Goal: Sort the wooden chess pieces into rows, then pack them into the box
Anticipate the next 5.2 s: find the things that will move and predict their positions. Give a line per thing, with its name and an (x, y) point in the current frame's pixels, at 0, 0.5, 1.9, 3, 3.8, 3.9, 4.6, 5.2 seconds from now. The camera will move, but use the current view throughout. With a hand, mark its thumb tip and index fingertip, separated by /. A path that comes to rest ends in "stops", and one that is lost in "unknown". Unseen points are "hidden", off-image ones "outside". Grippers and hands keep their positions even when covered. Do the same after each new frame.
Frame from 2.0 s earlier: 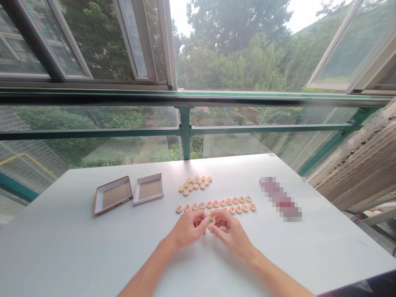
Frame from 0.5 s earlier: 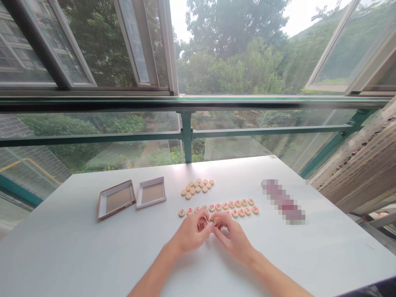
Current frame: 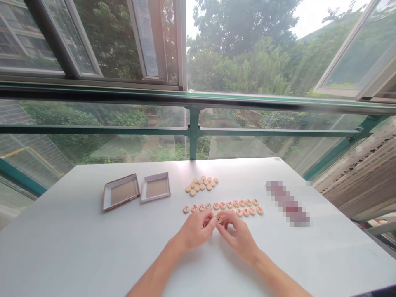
round wooden chess piece: (219, 219) (218, 219) (210, 218) (213, 216) (213, 216) hidden hidden hidden
round wooden chess piece: (188, 189) (188, 189) (188, 189) (185, 188) (206, 205) (207, 205) (207, 211) (208, 211)
left hand: (216, 219)/(213, 228) (215, 219)/(212, 229) (192, 194)/(197, 210) (188, 189)/(190, 187) (209, 207)/(206, 203) (210, 209)/(207, 204) (209, 212)/(209, 223) (210, 212)/(209, 222)
right hand: (219, 223)/(217, 218) (218, 223)/(217, 218) (214, 220)/(210, 220) (230, 185)/(227, 186) (219, 211)/(214, 204) (217, 213)/(212, 207) (213, 216)/(208, 211) (212, 217)/(207, 209)

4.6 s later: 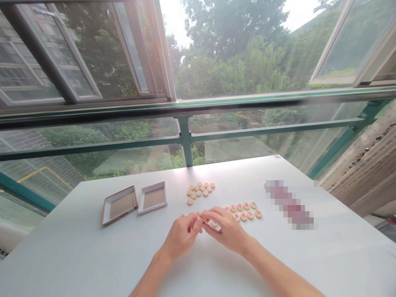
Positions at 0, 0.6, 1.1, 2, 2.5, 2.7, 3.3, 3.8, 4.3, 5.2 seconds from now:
round wooden chess piece: (200, 219) (202, 219) (203, 218) (204, 220) (204, 220) (203, 220) (204, 220) (199, 224) stops
left hand: (202, 220)/(203, 231) (203, 220)/(203, 230) (202, 218)/(205, 226) (205, 222)/(205, 230) (205, 225)/(206, 228) (204, 222)/(206, 229) (194, 215)/(196, 223) (180, 205)/(182, 207) (181, 204)/(185, 206) (187, 209)/(193, 201)
right hand: (206, 224)/(200, 219) (205, 225)/(200, 217) (207, 225)/(200, 218) (208, 227)/(202, 221) (207, 226)/(204, 220) (207, 225)/(204, 221) (206, 225)/(203, 218) (204, 226)/(198, 225) (204, 228)/(199, 229) (207, 221)/(202, 220)

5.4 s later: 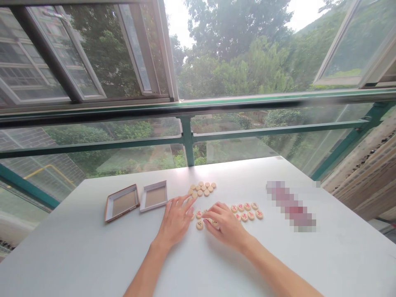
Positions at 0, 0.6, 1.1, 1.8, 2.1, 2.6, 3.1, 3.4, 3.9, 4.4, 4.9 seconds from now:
round wooden chess piece: (189, 199) (181, 203) (180, 199) (202, 213) (202, 217) (202, 217) (203, 218) (203, 217) (206, 218) stops
left hand: (190, 209)/(196, 199) (176, 205)/(182, 199) (180, 203)/(184, 196) (205, 217)/(205, 210) (208, 219)/(206, 215) (205, 215)/(208, 222) (204, 214)/(205, 223) (205, 216)/(207, 220) (207, 217)/(210, 225) (205, 218)/(211, 225) (204, 220)/(204, 232)
right hand: (207, 220)/(203, 220) (208, 220)/(204, 222) (209, 218)/(203, 217) (209, 219)/(203, 217) (208, 221)/(203, 220) (206, 221)/(201, 219) (206, 223)/(200, 214) (208, 222)/(198, 212) (207, 224)/(202, 219) (209, 226)/(199, 218) (205, 225)/(207, 221)

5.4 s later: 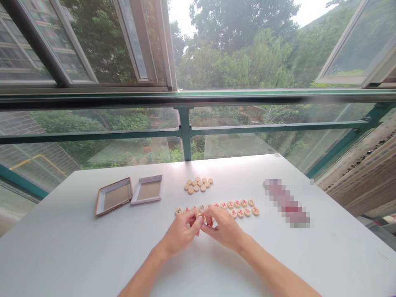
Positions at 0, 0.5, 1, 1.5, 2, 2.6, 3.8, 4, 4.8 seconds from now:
round wooden chess piece: (202, 217) (183, 201) (180, 223) (183, 227) (185, 223) stops
round wooden chess piece: (191, 190) (191, 190) (191, 190) (191, 190) (191, 190) (191, 190) (185, 192) (182, 192) (180, 194)
left hand: (203, 217)/(203, 229) (183, 200)/(187, 208) (183, 226)/(176, 239) (185, 220)/(173, 238) (189, 221)/(179, 241) (188, 220)/(179, 240) (184, 205)/(191, 197) (182, 201)/(187, 195) (178, 199)/(182, 195)
right hand: (201, 222)/(204, 222) (203, 219)/(199, 214) (203, 219)/(200, 218) (202, 219)/(199, 222) (202, 219)/(199, 222) (203, 217)/(201, 220) (206, 210)/(203, 210) stops

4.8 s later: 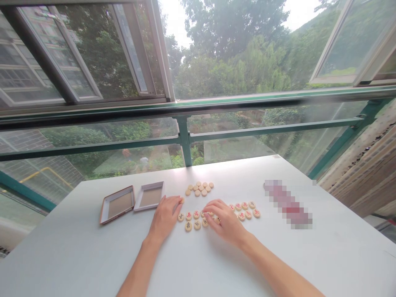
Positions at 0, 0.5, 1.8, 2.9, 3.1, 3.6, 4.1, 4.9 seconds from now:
round wooden chess piece: (182, 200) (178, 199) (203, 209) (205, 206) (205, 209) (201, 212) (199, 215) (201, 216)
brown-edged cardboard box lid: (117, 205) (117, 205) (128, 197) (139, 202) stops
white cardboard box tray: (149, 196) (149, 196) (159, 189) (168, 183) stops
left hand: (180, 205)/(184, 200) (180, 200)/(180, 195) (158, 198)/(156, 195) (193, 204)/(195, 203) (204, 212)/(202, 218) (201, 214)/(199, 222) (203, 218)/(200, 228) (201, 219)/(205, 227)
right hand: (207, 214)/(203, 215) (208, 214)/(202, 211) (208, 213)/(203, 210) (209, 210)/(205, 203) (209, 212)/(204, 207) (207, 219)/(199, 209) (205, 223)/(199, 216) (205, 224)/(197, 217)

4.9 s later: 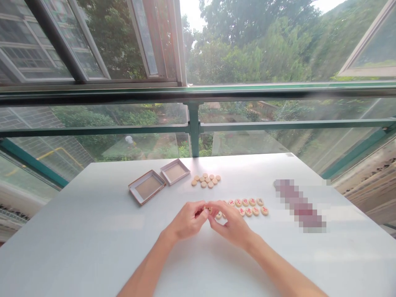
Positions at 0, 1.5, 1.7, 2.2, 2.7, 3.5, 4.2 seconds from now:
round wooden chess piece: (209, 208) (210, 207) (210, 207) (210, 208) (209, 206) (204, 205) (182, 216)
left hand: (209, 211)/(212, 218) (208, 208)/(206, 216) (209, 209)/(204, 216) (207, 205)/(206, 215) (209, 207)/(206, 217) (206, 206)/(203, 213) (185, 212)/(184, 215)

